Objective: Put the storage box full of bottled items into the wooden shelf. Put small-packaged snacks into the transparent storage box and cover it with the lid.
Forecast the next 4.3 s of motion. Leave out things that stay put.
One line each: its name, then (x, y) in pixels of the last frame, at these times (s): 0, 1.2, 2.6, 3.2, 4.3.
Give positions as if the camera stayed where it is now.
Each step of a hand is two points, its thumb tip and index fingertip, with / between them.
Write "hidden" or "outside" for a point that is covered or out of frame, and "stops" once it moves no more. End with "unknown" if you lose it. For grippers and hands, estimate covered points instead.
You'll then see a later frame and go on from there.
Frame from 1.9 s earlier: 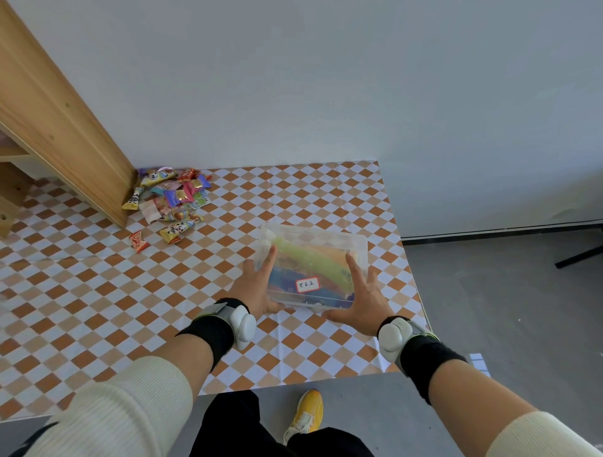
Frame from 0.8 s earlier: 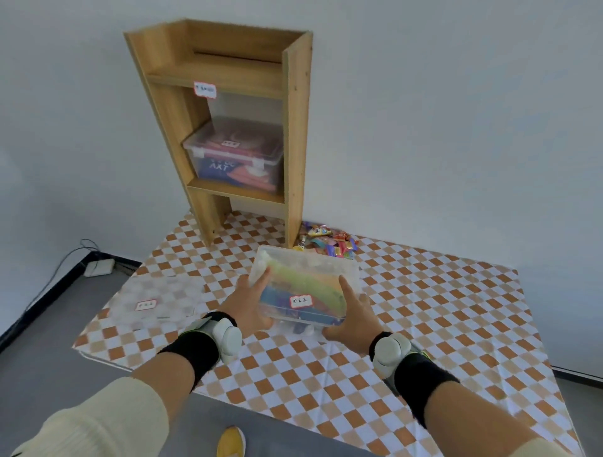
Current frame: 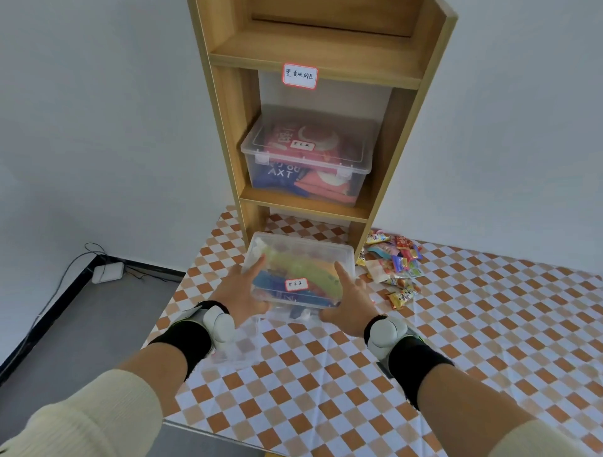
clear lidded storage box of bottles: (298, 274) (300, 240) (304, 243) stops
small clear box with hinged lid: (231, 347) (231, 347) (222, 337) (368, 337) (507, 320)
left hand: (269, 301)/(264, 251) (277, 256)/(286, 233) (215, 321)/(192, 308) (374, 342)/(339, 307) (488, 339)/(487, 289)
right hand: (320, 312)/(335, 259) (319, 265)/(313, 236) (236, 352)/(249, 312) (386, 379)/(390, 316) (529, 343)/(531, 312)

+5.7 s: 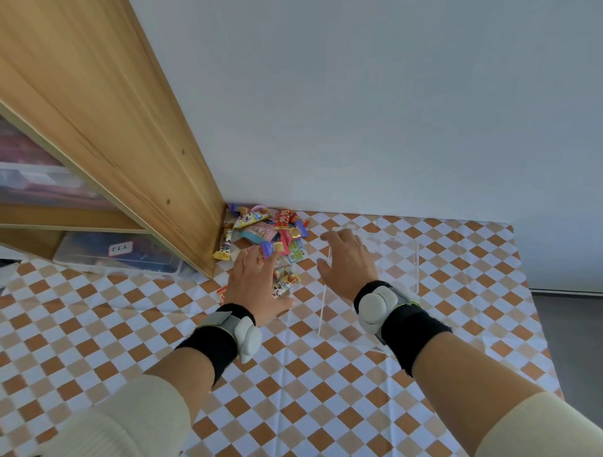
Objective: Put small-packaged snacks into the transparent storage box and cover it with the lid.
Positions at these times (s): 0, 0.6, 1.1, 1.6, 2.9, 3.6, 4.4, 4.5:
bunch of small mixed snack packets: (281, 269) (270, 276) (259, 276) (272, 249) (365, 318) (362, 322) (349, 331) (349, 331)
left hand: (296, 298)/(276, 253) (267, 291)/(252, 259) (266, 311)/(224, 268) (263, 297)/(263, 272) (354, 309)/(368, 293) (356, 327)/(359, 299) (287, 268)/(283, 240) (275, 259)/(269, 229)
right hand: (319, 259)/(324, 237) (278, 303)/(267, 246) (279, 273)/(276, 256) (295, 255)/(297, 241) (396, 336)/(396, 308) (391, 325)/(388, 336) (330, 259)/(339, 241) (312, 255)/(319, 227)

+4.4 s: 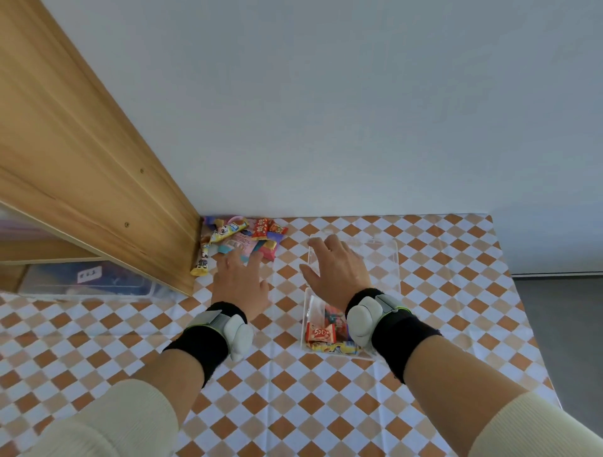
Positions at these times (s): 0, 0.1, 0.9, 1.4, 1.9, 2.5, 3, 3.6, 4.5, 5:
bunch of yellow and red snack packets: (239, 233) (239, 233) (243, 236) (263, 244) (355, 306) (371, 322) (363, 321) (340, 326) (331, 331) (331, 331)
left hand: (263, 278)/(257, 250) (250, 269)/(242, 239) (245, 257)/(235, 231) (248, 261)/(247, 248) (332, 320)/(332, 304) (351, 335)/(353, 303) (359, 319)/(352, 297) (333, 356)/(330, 336) (314, 284)/(310, 282) (235, 257)/(230, 223)
right hand: (304, 265)/(312, 246) (286, 263)/(292, 233) (258, 243)/(260, 234) (291, 251)/(285, 241) (386, 303)/(383, 292) (393, 343)/(387, 306) (384, 323)/(374, 297) (361, 325)/(352, 312) (337, 276)/(336, 271) (259, 258)/(262, 233)

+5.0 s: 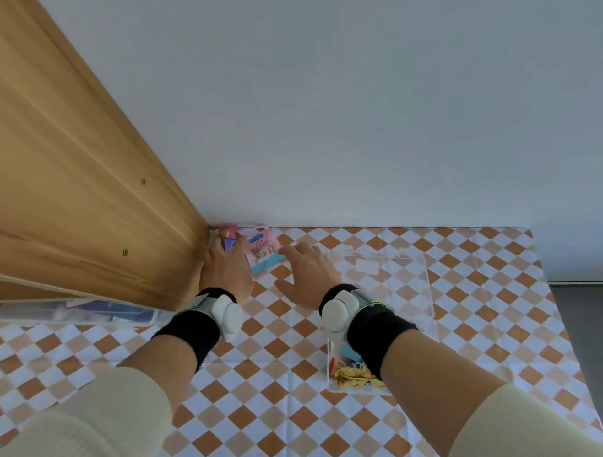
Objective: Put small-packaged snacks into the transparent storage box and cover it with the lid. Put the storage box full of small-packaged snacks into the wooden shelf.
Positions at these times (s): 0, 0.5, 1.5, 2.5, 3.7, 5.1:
small clear box with hinged lid: (367, 358) (367, 358) (367, 358) (373, 344) (378, 350) (322, 402)
pink and blue snack pouch: (262, 249) (255, 245) (383, 331) (408, 348) (406, 349) hidden
purple and pink candy packets: (226, 237) (226, 238) (359, 336) (344, 338) (344, 339) hidden
left hand: (250, 275)/(243, 236) (235, 263)/(237, 242) (367, 358)/(372, 330) (347, 279)/(327, 273) (361, 392)/(352, 369) outside/(270, 413)
right hand: (278, 279)/(281, 249) (249, 264)/(258, 239) (395, 330)/(397, 324) (445, 314)/(433, 311) (413, 400)/(422, 348) outside/(381, 390)

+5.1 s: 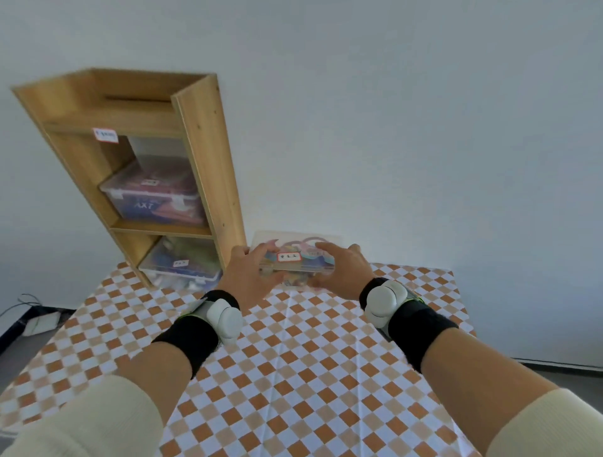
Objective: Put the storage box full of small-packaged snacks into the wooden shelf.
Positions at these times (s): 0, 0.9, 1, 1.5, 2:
small clear box with hinged lid: (295, 257) (50, 93) (30, 82) (67, 95) (99, 81)
left hand: (284, 273)/(277, 243) (32, 95)/(36, 66) (14, 85)/(15, 57) (53, 100)/(55, 79) (88, 88)/(89, 70)
right hand: (304, 280)/(314, 245) (66, 111)/(118, 68) (44, 101)/(98, 58) (92, 108)/(113, 83) (118, 95)/(130, 75)

